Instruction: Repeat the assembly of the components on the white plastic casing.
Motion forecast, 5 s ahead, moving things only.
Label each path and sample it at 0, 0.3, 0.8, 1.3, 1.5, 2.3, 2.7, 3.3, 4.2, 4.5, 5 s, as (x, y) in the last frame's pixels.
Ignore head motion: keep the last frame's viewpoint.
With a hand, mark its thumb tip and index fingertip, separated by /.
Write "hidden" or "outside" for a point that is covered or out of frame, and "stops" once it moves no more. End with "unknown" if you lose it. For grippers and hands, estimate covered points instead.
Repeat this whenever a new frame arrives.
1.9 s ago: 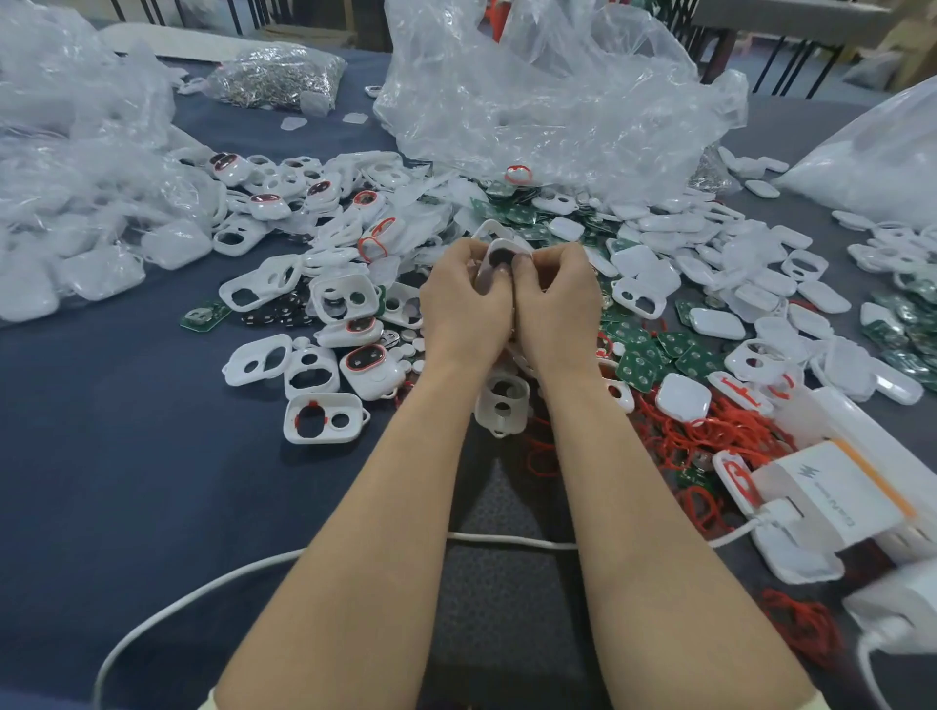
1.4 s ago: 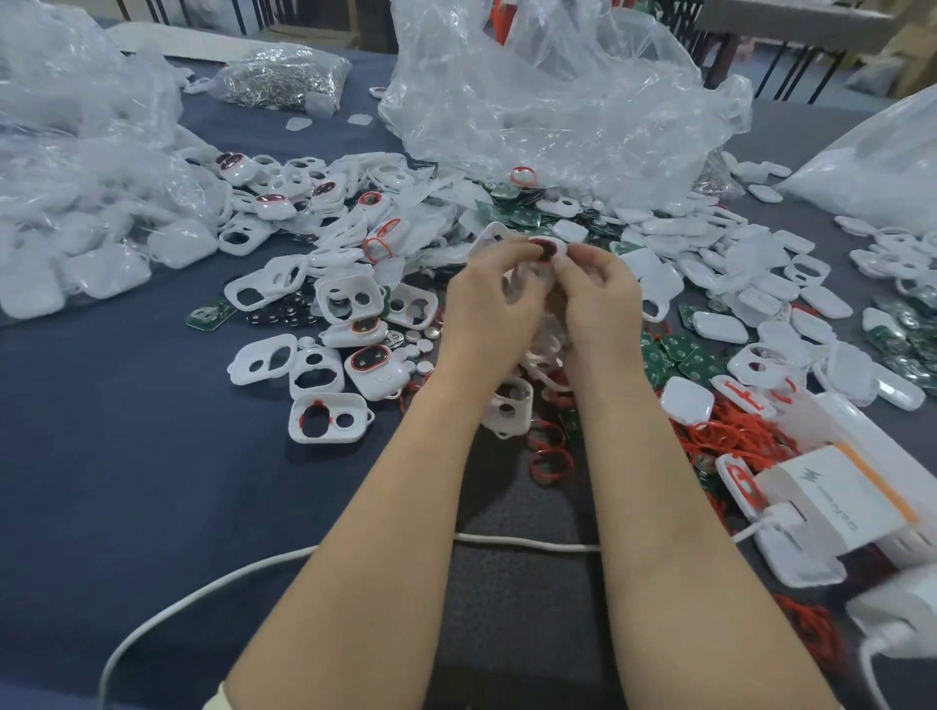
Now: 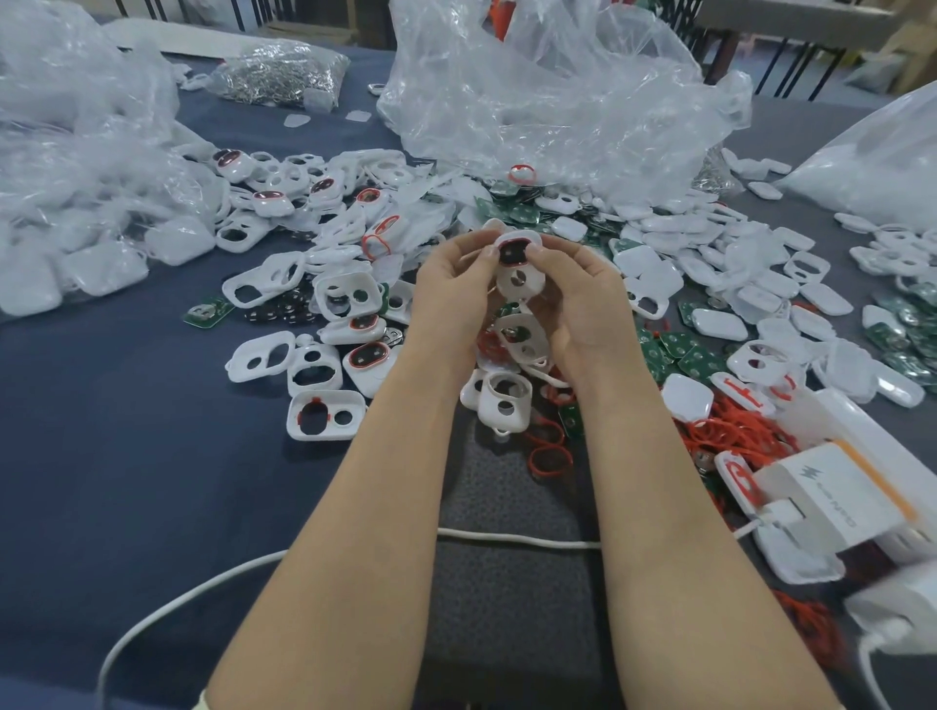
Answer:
white plastic casing with dark red button: (517, 265) (512, 263) (507, 262) (510, 255) (518, 248) (364, 228) (378, 223) (450, 243) (489, 250) (486, 248) (503, 243)
left hand: (494, 255)/(502, 239) (500, 241)/(505, 234) (506, 256)/(506, 240) (490, 234)/(500, 227) (506, 222)/(511, 225) (349, 224)/(353, 205) (364, 226)/(358, 209) (449, 230)/(443, 231) (487, 259)/(483, 244) (486, 256)/(482, 238) (499, 245)/(495, 237)
right hand: (522, 252)/(526, 243) (525, 251)/(524, 248) (518, 253)/(521, 249) (521, 247)/(520, 242) (529, 235)/(526, 242) (438, 313)/(418, 309) (433, 323)/(418, 320) (513, 257)/(521, 241) (522, 251)/(524, 244) (512, 249)/(512, 247) (517, 250)/(531, 243)

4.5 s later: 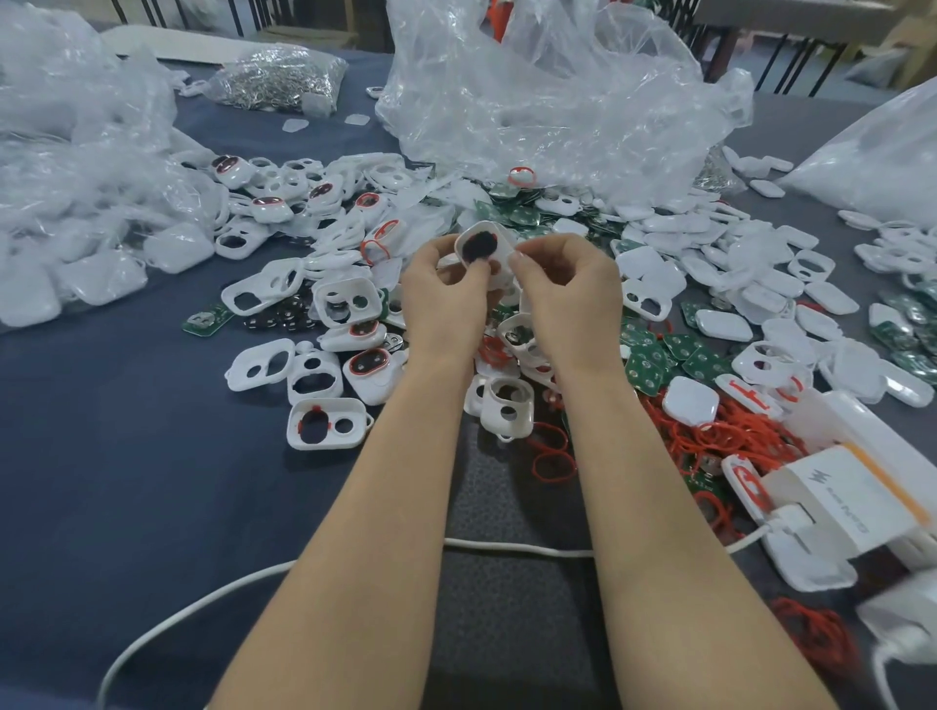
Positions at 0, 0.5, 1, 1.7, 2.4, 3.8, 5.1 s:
white plastic casing with dark red button: (486, 252) (503, 246) (507, 250) (511, 250) (514, 254) (489, 272) (487, 270)
left hand: (485, 260)/(481, 243) (499, 249)/(495, 240) (502, 274)/(505, 238) (515, 269)/(519, 241) (517, 275)/(518, 240) (501, 282)/(493, 257) (483, 263)/(490, 255)
right hand: (512, 252)/(512, 251) (517, 254)/(531, 247) (512, 262)/(527, 256) (518, 257)/(529, 252) (521, 262)/(531, 260) (588, 286)/(571, 273) (565, 243)/(568, 239)

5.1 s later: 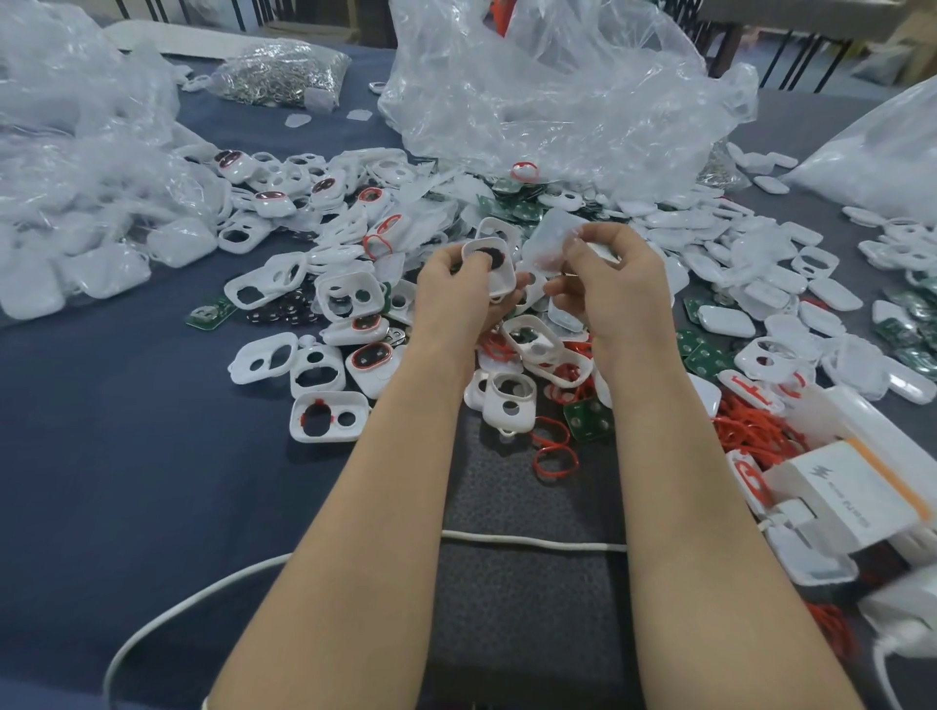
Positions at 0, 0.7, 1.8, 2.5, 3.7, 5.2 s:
white plastic casing with dark red button: (490, 265) (494, 269) (517, 274) (472, 267) (484, 266) (517, 280)
translucent plastic insert: (552, 240) (543, 255) (516, 270) (472, 264) (484, 264) (517, 276)
green circuit board: hidden hidden hidden hidden (535, 253) (550, 269)
left hand: (486, 257)/(493, 249) (480, 259)/(490, 251) (519, 273)/(521, 257) (470, 262)/(465, 244) (437, 225)/(481, 246) (518, 273)/(529, 270)
right hand: (568, 237)/(572, 233) (548, 264)/(558, 243) (532, 247)/(544, 237) (567, 299)/(578, 288) (556, 236)/(555, 230) (550, 251)/(561, 246)

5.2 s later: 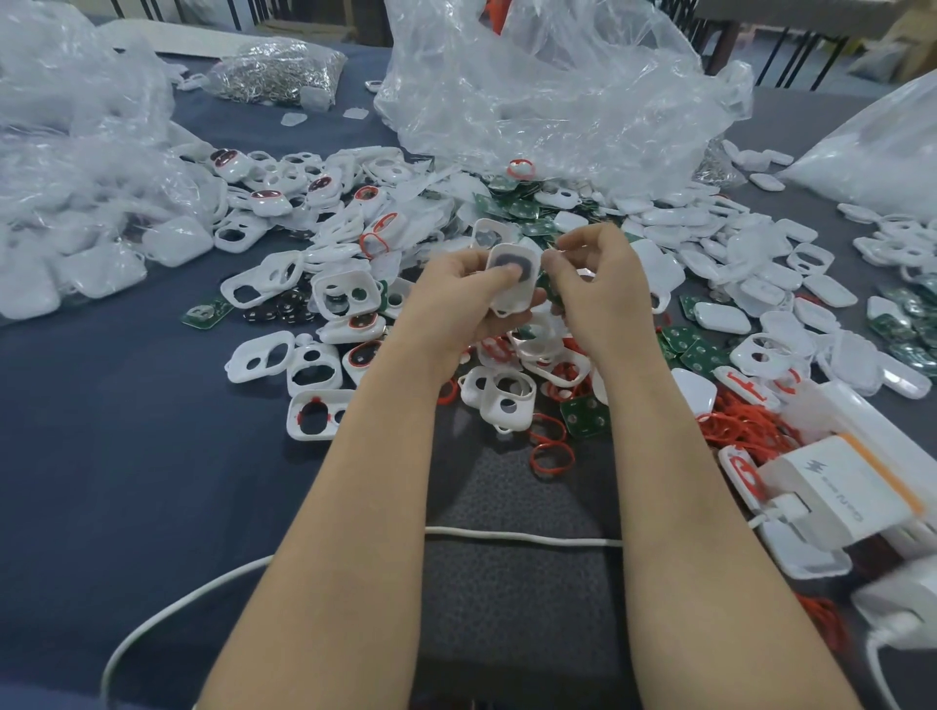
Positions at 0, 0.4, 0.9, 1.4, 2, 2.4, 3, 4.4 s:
white plastic casing with dark red button: (512, 278) (504, 270) (494, 263) (489, 265) (487, 267) (483, 273) (479, 264) (478, 281)
translucent plastic insert: (512, 274) (504, 267) (494, 260) (489, 262) (486, 264) (483, 270) (478, 261) (478, 278)
green circuit board: (546, 266) (544, 261) (533, 253) (525, 254) (523, 247) (522, 261) (515, 248) (514, 284)
left hand: (514, 271)/(525, 268) (509, 263)/(521, 258) (500, 254)/(511, 251) (494, 258)/(505, 254) (501, 265)/(512, 258) (494, 270)/(504, 260) (489, 257)/(498, 250) (479, 269)/(484, 273)
right hand: (546, 249)/(557, 244) (548, 232)/(542, 251) (540, 246)/(544, 250) (538, 243)/(532, 273) (536, 227)/(542, 265) (535, 258)/(524, 281) (528, 241)/(528, 265) (526, 278)/(520, 278)

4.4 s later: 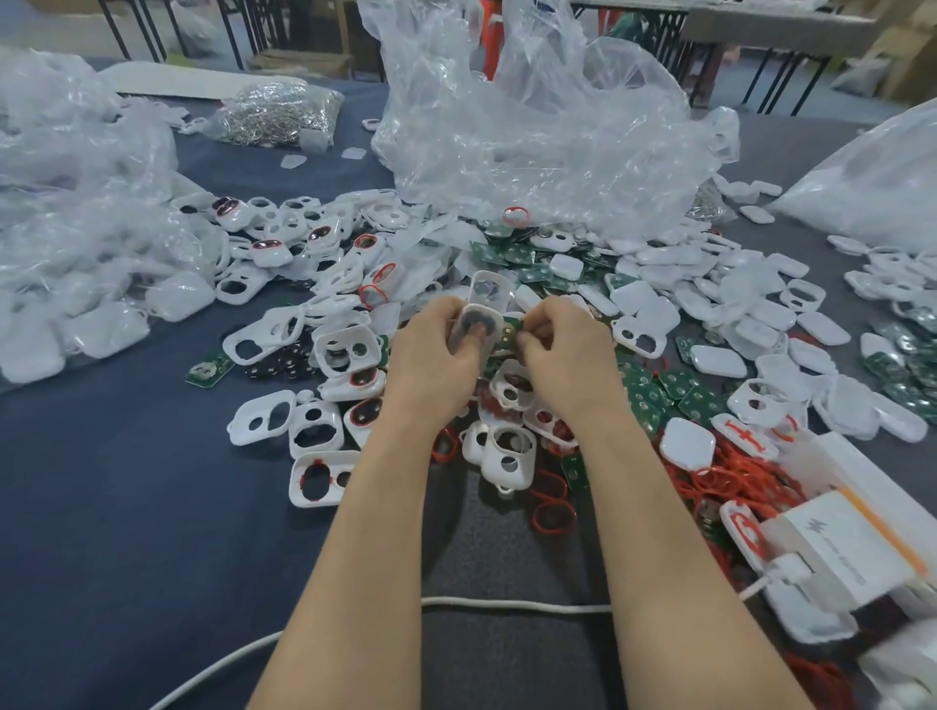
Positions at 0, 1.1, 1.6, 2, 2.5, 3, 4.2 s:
white plastic casing with dark red button: (476, 334) (483, 321) (468, 318) (479, 322) (489, 326) (489, 326) (505, 312)
green circuit board: (511, 334) (520, 315) (526, 300) (497, 310) (488, 323) (488, 322) (502, 307)
left hand: (477, 323)/(481, 325) (488, 314)/(503, 306) (469, 310)/(480, 300) (443, 285)/(484, 302) (449, 286)/(492, 308) (453, 285)/(495, 306) (505, 315)/(517, 301)
right hand: (523, 328)/(518, 329) (514, 313)/(495, 279) (529, 296)/(530, 274) (511, 295)/(505, 286) (500, 309)/(490, 299) (498, 309)/(486, 298) (515, 296)/(512, 305)

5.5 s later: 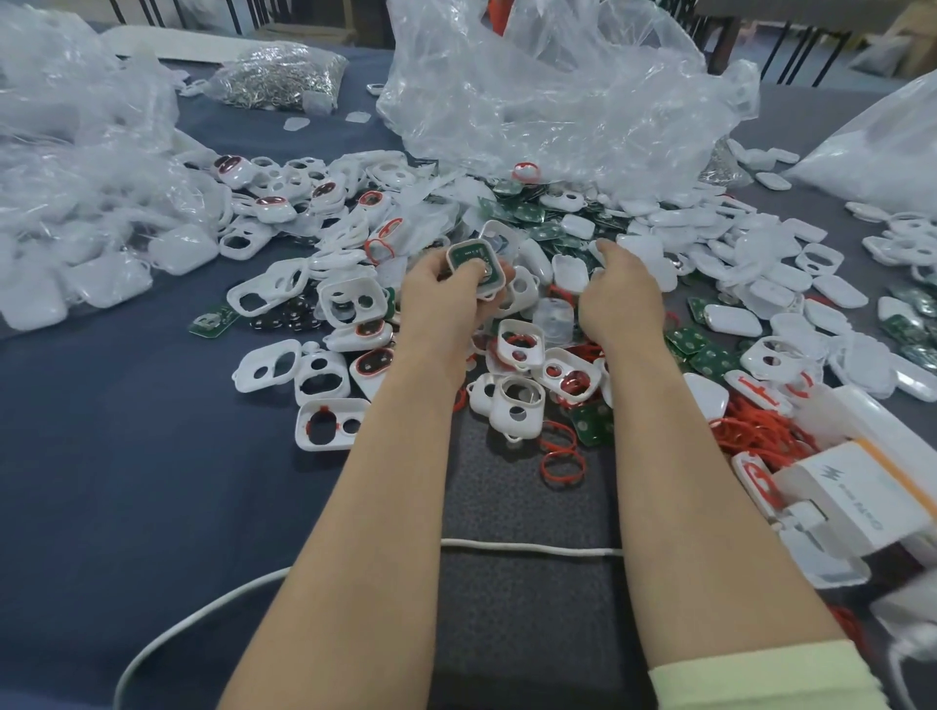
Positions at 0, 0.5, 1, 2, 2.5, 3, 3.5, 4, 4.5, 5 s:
white plastic casing with dark red button: (476, 266) (487, 270) (493, 264) (485, 264) (477, 260) (475, 265) (482, 265) (465, 262) (497, 261) (519, 257)
white plastic back cover: hidden (584, 265) (548, 233) (486, 257) (477, 252) (474, 257) (481, 257) (459, 253) (497, 255) (519, 251)
left hand: (478, 269)/(489, 254) (488, 271)/(498, 255) (493, 266)/(493, 247) (458, 250)/(484, 243) (447, 253)/(467, 232) (449, 257)/(473, 243) (459, 248)/(474, 246) (449, 252)/(458, 238) (479, 242)/(496, 223) (511, 259)/(506, 251)
right hand: (603, 276)/(603, 236) (596, 262)/(610, 238) (566, 224)/(565, 207) (505, 251)/(507, 252) (462, 259)/(482, 234) (467, 264)/(471, 238) (468, 262)/(467, 242) (462, 259)/(461, 243) (511, 248)/(509, 270) (536, 230)/(528, 231)

